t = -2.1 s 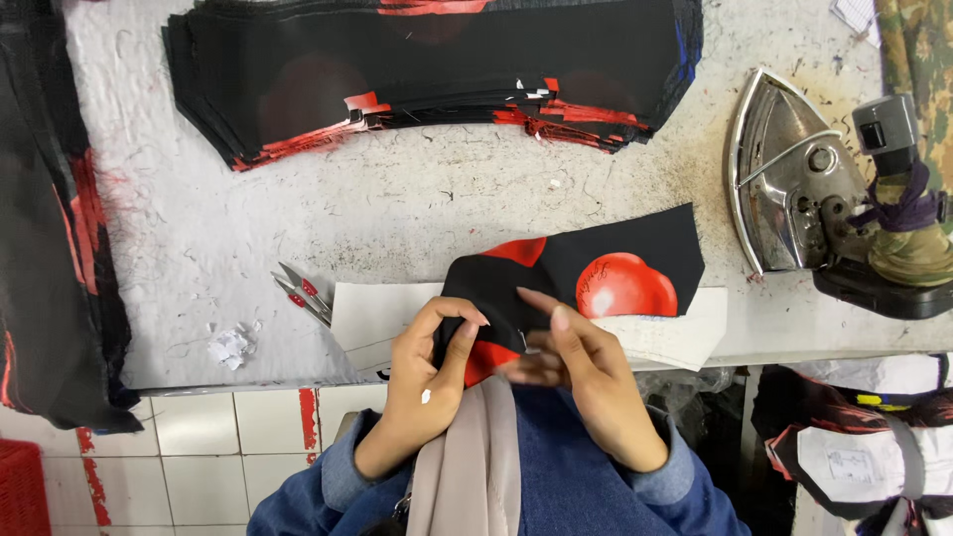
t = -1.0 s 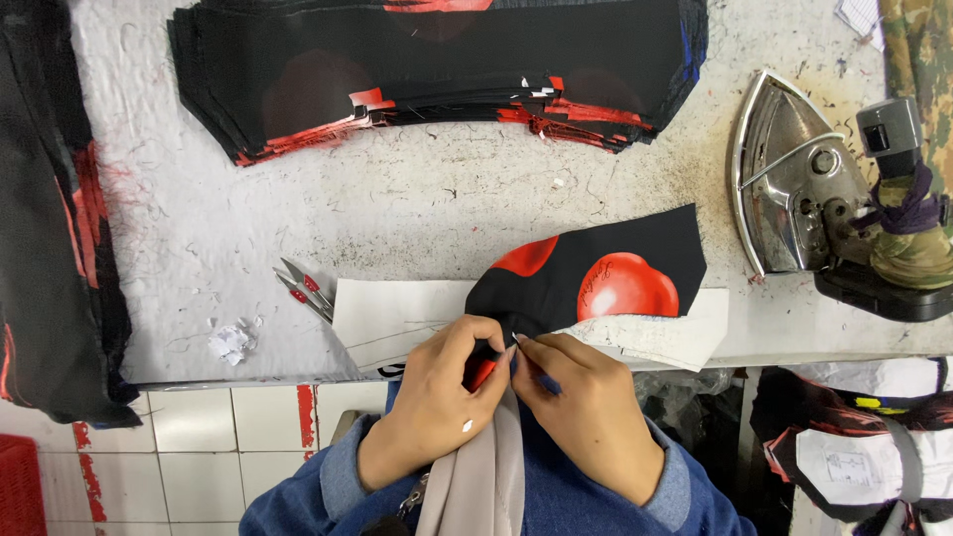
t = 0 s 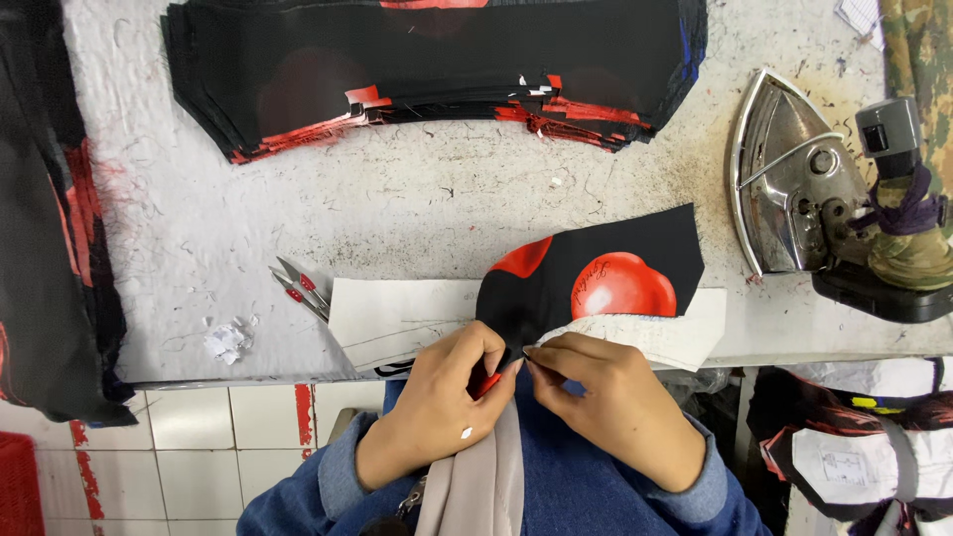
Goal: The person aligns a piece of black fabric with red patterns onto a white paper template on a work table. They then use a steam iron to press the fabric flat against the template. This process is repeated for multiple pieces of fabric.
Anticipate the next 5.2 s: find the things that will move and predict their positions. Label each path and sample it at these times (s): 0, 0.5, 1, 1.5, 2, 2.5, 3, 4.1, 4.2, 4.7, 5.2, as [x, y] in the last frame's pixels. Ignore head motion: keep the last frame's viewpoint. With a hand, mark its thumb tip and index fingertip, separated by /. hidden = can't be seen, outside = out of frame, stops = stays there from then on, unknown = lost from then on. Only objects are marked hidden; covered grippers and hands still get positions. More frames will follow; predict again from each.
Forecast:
black fabric piece with red pattern: [566, 277] [565, 281] [569, 280] [568, 283] [564, 280] [562, 278] [555, 279] [532, 280] [538, 281] [710, 268] [585, 291]
small white sticker: [526, 350] [535, 356] [537, 356] [542, 361] [545, 344] [548, 332] [553, 326] [440, 359] [406, 397] [389, 363] [323, 387]
left hand: [516, 364]/[485, 372] [521, 370]/[468, 379] [519, 367]/[465, 377] [517, 373]/[451, 377] [519, 366]/[458, 380] [519, 357]/[457, 372] [516, 357]/[454, 373] [491, 311]/[473, 299] [480, 352]/[451, 320] [424, 313]/[403, 300] [415, 373]/[380, 368]
right hand: [532, 369]/[525, 354] [542, 363]/[542, 375] [543, 370]/[540, 363] [543, 368]/[549, 379] [547, 347]/[548, 361] [560, 324]/[557, 335] [567, 319]/[563, 325] [465, 424]/[448, 369] [488, 362]/[489, 291] [687, 306]/[683, 273] [750, 263]/[733, 167]

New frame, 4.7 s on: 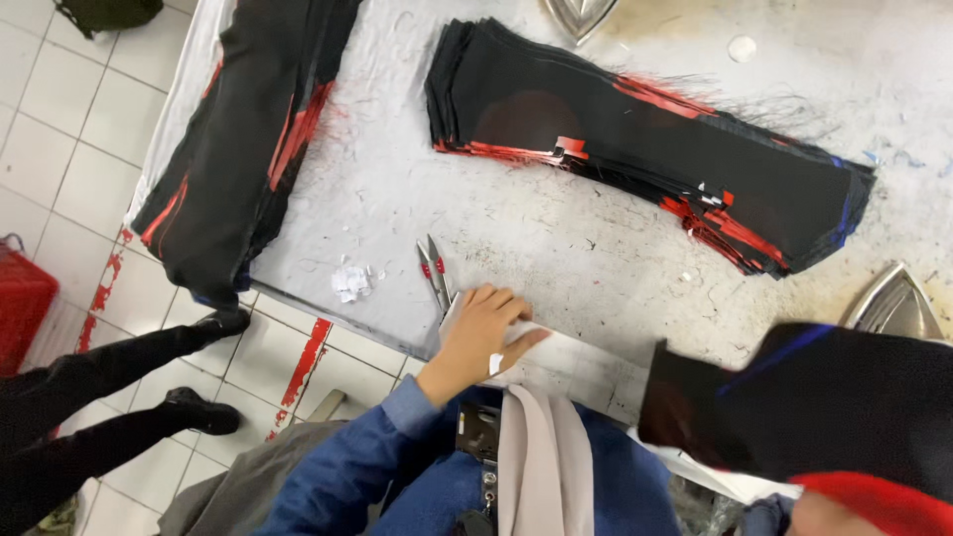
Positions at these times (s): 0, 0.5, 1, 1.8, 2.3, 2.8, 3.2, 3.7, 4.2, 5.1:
black fabric piece with red pattern: [812, 409] [754, 375] [615, 315] [619, 290] [629, 288] [620, 259] stops
white paper template: [588, 375] [588, 375] [588, 375] [588, 375] [588, 375] [588, 375] [588, 375] [669, 358] [657, 294] [618, 284]
small white sticker: [496, 363] [464, 356] [439, 287] [455, 246] [463, 241] [476, 314] [403, 320] [399, 335] [429, 269] [424, 272]
left hand: [546, 335]/[530, 317] [548, 380]/[516, 363] [467, 267]/[471, 252] [472, 195]/[463, 199] [475, 185]/[466, 187] [514, 272]/[506, 270] [439, 271]/[428, 276] [465, 288]/[437, 285] [475, 236]/[450, 239] [472, 241]/[444, 241]
right hand: [777, 434]/[783, 403] [945, 407]/[927, 329] [752, 366]/[756, 370] [791, 340]/[786, 362] [793, 342]/[784, 365] [653, 326]/[648, 302] [724, 404]/[783, 415] [801, 446]/[811, 443] [744, 350]/[767, 374] [740, 355]/[766, 381]

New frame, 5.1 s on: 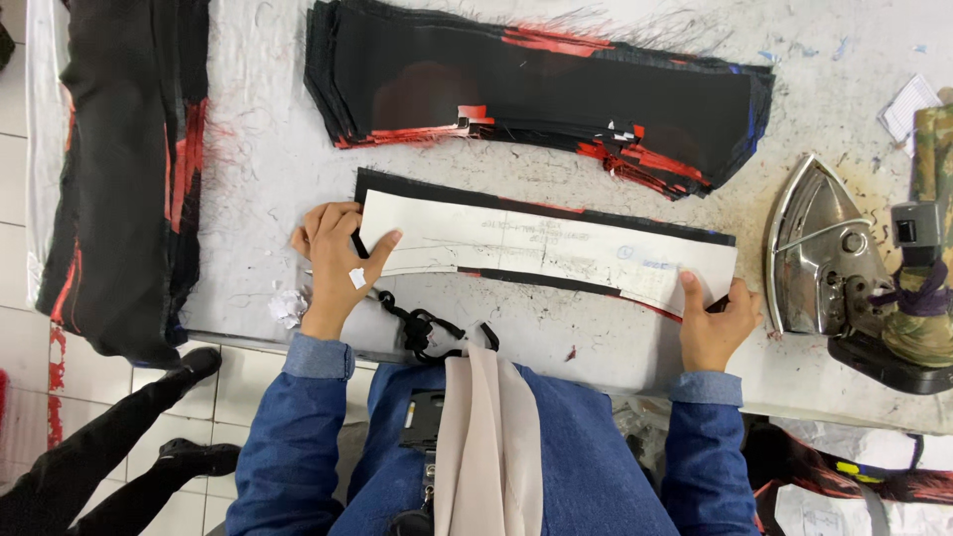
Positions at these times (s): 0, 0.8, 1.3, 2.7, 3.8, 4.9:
red-handled thread snips: [372, 295] [372, 295] [372, 295] [372, 295] [372, 295] [612, 339]
small white sticker: [357, 277] [360, 273] [363, 270] [371, 282] [375, 351] [556, 327]
left hand: [399, 233]/[371, 240] [402, 230]/[374, 240] [403, 230]/[376, 238] [395, 234]/[362, 215] [383, 286]/[361, 293] [607, 294]/[626, 277]
right hand: [685, 277]/[712, 295] [686, 276]/[712, 294] [686, 274]/[716, 292] [683, 322]/[680, 305] [698, 335]/[707, 307] [647, 332]/[617, 332]

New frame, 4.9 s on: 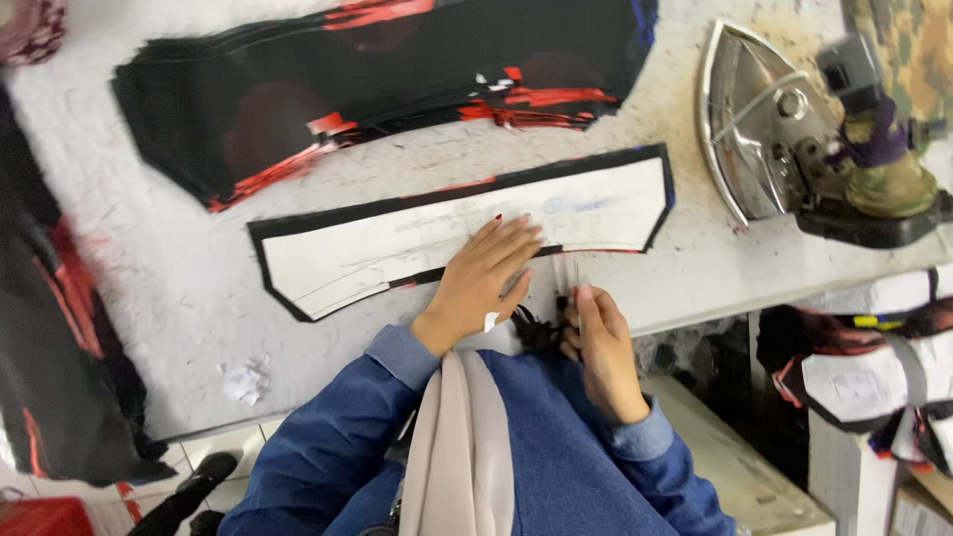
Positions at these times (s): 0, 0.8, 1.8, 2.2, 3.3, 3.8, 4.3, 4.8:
red-handled thread snips: [572, 293] [563, 276] [548, 299] [413, 312] [397, 303] stops
small white sticker: [490, 322] [502, 309] [434, 317] [339, 334] stops
left hand: [531, 267]/[544, 242] [539, 256]/[564, 237] [449, 255]/[485, 240] [367, 268]/[374, 246] stops
right hand: [589, 286]/[562, 295] [571, 254]/[553, 287] [559, 282]/[527, 307] [403, 300]/[399, 341] [385, 293]/[384, 338] stops

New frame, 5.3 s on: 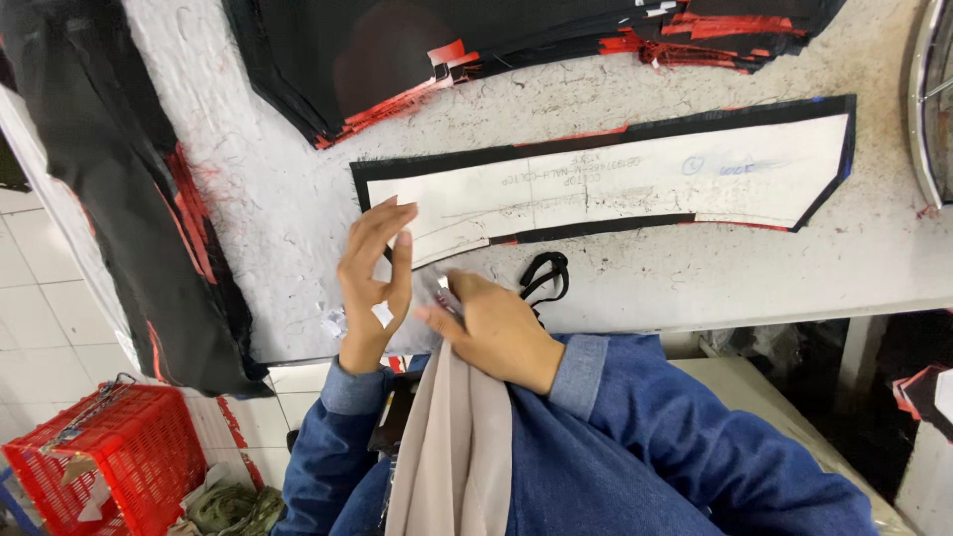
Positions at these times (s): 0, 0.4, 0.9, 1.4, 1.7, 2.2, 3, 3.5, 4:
steam iron: [934, 119] [934, 119] [934, 119] [934, 119] outside [891, 231] [778, 241] [800, 220] [707, 241]
small white sticker: [383, 313] [530, 316] [603, 285] [614, 227] [614, 219] [615, 215] [554, 237] [553, 220] [495, 263]
left hand: [405, 237]/[420, 213] [565, 261]/[574, 242] [652, 255]/[641, 221] [652, 223]/[633, 213] [655, 221]/[638, 218] [647, 215]/[634, 212] [591, 234]/[572, 201] [584, 226]/[572, 204] [545, 222]/[531, 208]
right hand: [420, 307]/[446, 284] [673, 237]/[670, 223] [695, 237]/[692, 226] [882, 124]/outside outside [921, 309]/[921, 242] [725, 278]/[780, 250] [783, 244]/[818, 216] [654, 293]/[696, 260]

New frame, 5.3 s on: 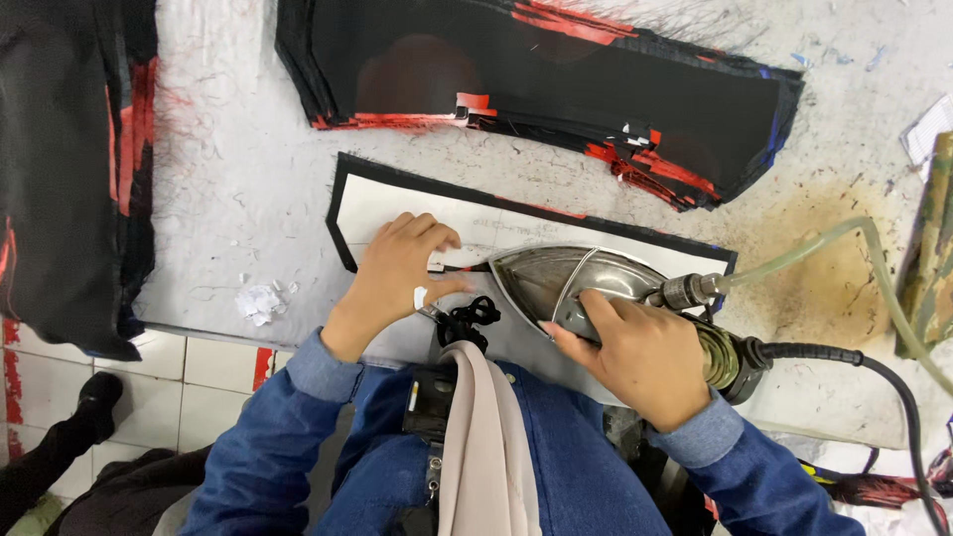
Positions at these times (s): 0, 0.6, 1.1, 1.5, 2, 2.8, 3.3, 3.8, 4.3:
black fabric piece with red pattern: [529, 210] [529, 210] [529, 210] [529, 210] [529, 210] [529, 210] [529, 210] [529, 210] [535, 241]
white paper template: [524, 237] [524, 237] [524, 237] [524, 237] [524, 237] [524, 237] [545, 239] [532, 282] [530, 320]
steam iron: [603, 302] [605, 309] [543, 294] [528, 286] [535, 290] [861, 301] [875, 318] stops
small white sticker: [420, 298] [418, 256] [378, 267] [352, 268] [349, 263] [388, 304] [384, 330] [381, 325] [354, 256]
left hand: [471, 279]/[456, 248] [454, 265]/[442, 245] [406, 233]/[404, 223] [393, 248]/[385, 230] [394, 248]/[384, 231] [414, 251]/[403, 224] [370, 264]/[355, 222] [368, 261]/[371, 224] [390, 222]/[348, 214]
right hand: [553, 328]/[592, 309] [563, 349]/[595, 322] [484, 332]/[522, 303] [469, 316]/[512, 294] [472, 316]/[519, 297] [910, 255]/outside [566, 241]/[588, 225] [633, 328]/[622, 304] [671, 287]/[717, 289]

